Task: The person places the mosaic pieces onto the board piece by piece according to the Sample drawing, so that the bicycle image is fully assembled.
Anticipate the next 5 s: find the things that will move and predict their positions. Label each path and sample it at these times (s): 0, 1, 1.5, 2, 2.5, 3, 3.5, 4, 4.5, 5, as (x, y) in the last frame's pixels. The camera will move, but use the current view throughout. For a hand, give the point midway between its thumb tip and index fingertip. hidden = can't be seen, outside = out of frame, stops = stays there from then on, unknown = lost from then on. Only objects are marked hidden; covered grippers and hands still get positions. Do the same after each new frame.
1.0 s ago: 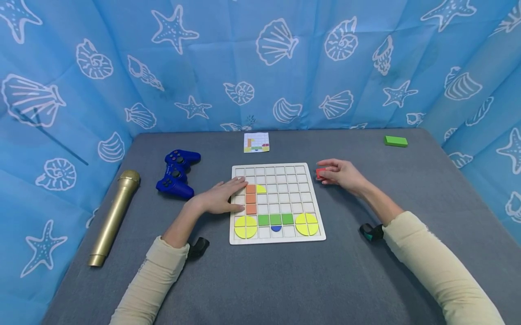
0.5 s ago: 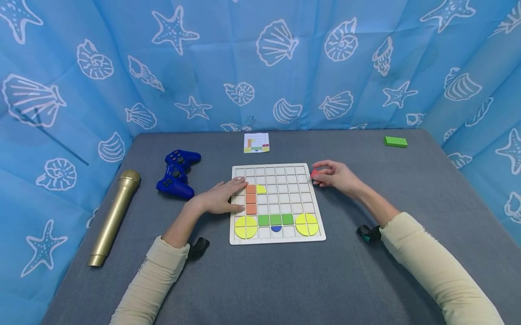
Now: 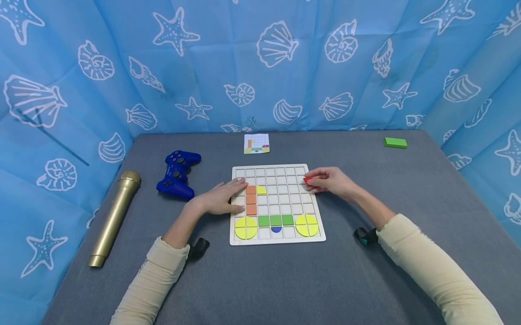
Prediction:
red quarter-circle mosaic piece: (308, 180) (299, 200) (298, 206) stops
right hand: (313, 180) (303, 200) (301, 206) (301, 198) (300, 198) (304, 194) (302, 193) (305, 194) (308, 188) (324, 170)

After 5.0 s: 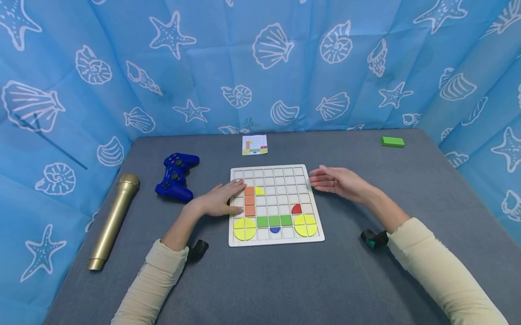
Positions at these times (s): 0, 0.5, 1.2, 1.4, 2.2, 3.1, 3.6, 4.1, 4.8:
red square mosaic piece: (343, 183) (343, 183) (343, 183) (343, 183) (344, 187) (343, 185) (327, 194) (316, 201) (307, 207)
right hand: (321, 170) (338, 157) (344, 164) (344, 167) (346, 185) (346, 186) (333, 193) (320, 200) (312, 206)

